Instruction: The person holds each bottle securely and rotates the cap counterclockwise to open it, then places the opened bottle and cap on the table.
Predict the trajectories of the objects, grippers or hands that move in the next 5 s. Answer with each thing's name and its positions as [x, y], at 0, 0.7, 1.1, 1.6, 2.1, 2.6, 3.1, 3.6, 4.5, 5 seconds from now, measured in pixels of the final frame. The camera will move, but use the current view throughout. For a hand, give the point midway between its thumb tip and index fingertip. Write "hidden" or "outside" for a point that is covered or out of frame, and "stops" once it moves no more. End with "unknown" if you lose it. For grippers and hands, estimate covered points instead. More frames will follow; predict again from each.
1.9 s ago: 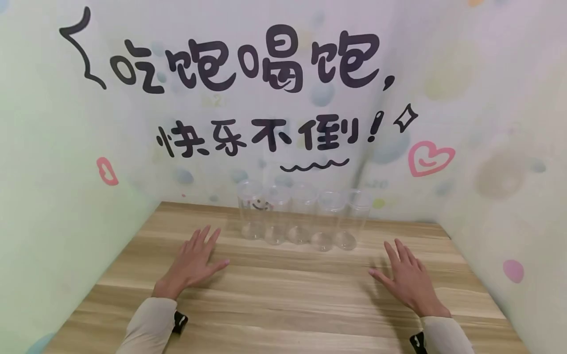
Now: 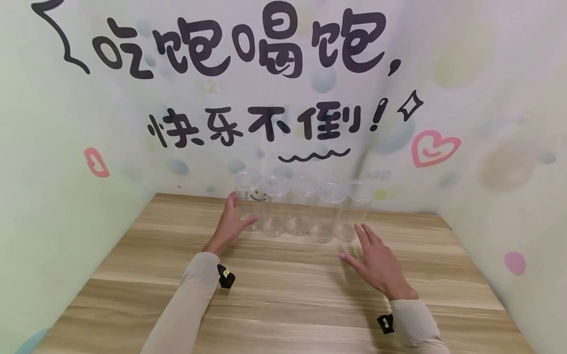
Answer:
clear plastic jar: [250, 203] [248, 203] [247, 205] [247, 209] [265, 221] [284, 232] [288, 236] stops
round clear plastic lid: [248, 178] [246, 179] [245, 181] [248, 186] [272, 201] [296, 217] [303, 223] stops
left hand: [245, 203] [247, 200] [248, 203] [247, 208] [265, 219] [282, 236] [288, 240] [291, 238] stops
right hand: [347, 239] [333, 237] [329, 237] [325, 236] [320, 231] [315, 228] [309, 226] [299, 220] stops

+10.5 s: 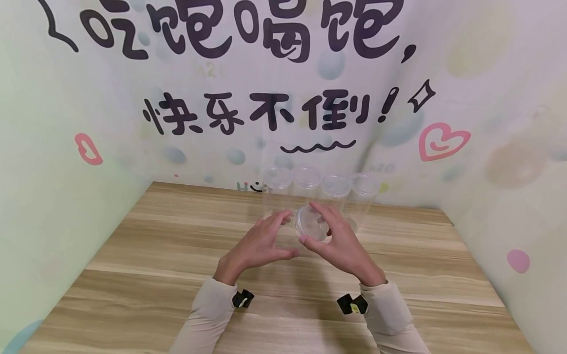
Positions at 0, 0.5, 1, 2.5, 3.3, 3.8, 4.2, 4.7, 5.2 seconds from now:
clear plastic jar: [291, 233] [290, 233] [290, 233] [290, 235] [289, 235] [282, 229] [271, 221] [263, 214] [253, 208]
round clear plastic lid: [313, 222] [312, 221] [312, 221] [313, 225] [313, 226] [316, 225] [320, 224] [326, 223] [334, 225]
left hand: [295, 232] [294, 231] [295, 232] [295, 233] [294, 233] [286, 229] [274, 218] [264, 212] [254, 206]
right hand: [303, 220] [305, 214] [304, 215] [304, 220] [304, 221] [309, 220] [313, 219] [318, 221] [327, 223]

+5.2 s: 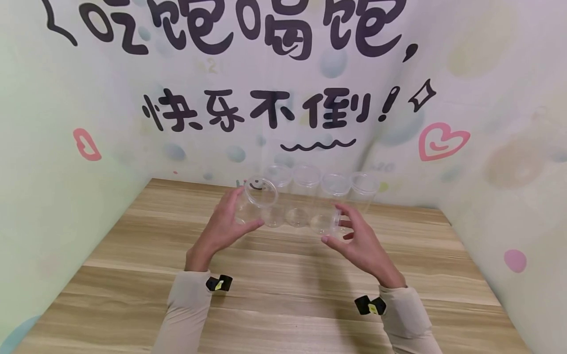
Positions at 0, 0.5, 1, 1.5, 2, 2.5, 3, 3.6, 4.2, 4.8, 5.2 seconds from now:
clear plastic jar: [253, 206] [251, 204] [246, 203] [239, 203] [233, 202] [230, 202] [230, 203] stops
round clear plastic lid: [334, 223] [340, 226] [346, 227] [350, 229] [356, 232] [360, 234] [362, 239] [365, 243] [367, 246] stops
left hand: [254, 204] [252, 203] [247, 202] [239, 199] [234, 197] [231, 196] [229, 197] stops
right hand: [327, 221] [332, 224] [338, 226] [342, 227] [348, 229] [351, 232] [357, 235] [362, 239] [363, 242] stops

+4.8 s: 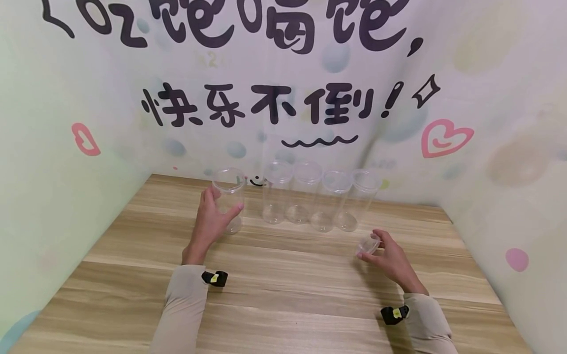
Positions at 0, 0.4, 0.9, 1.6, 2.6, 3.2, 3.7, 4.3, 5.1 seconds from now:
left hand: [229, 195] [227, 196] [226, 196] [226, 196] [225, 195] [216, 182] [245, 185] [270, 187] [274, 184]
right hand: [364, 242] [364, 243] [367, 248] [369, 253] stops

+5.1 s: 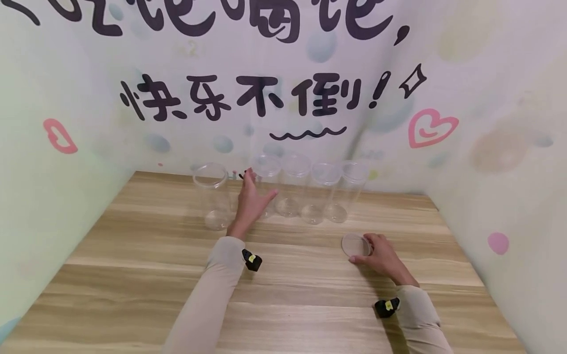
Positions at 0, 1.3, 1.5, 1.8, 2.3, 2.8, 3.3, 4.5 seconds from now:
clear plastic jar with lid: [265, 187] [264, 189] [262, 193] [264, 198] [272, 205] [280, 214] [285, 217] [293, 222]
left hand: [263, 178] [264, 182] [266, 186] [268, 190] [276, 200] [283, 208] [289, 217] [293, 223]
right hand: [356, 248] [356, 248] [356, 248] [356, 248] [356, 237] [345, 225] [321, 214] [300, 209]

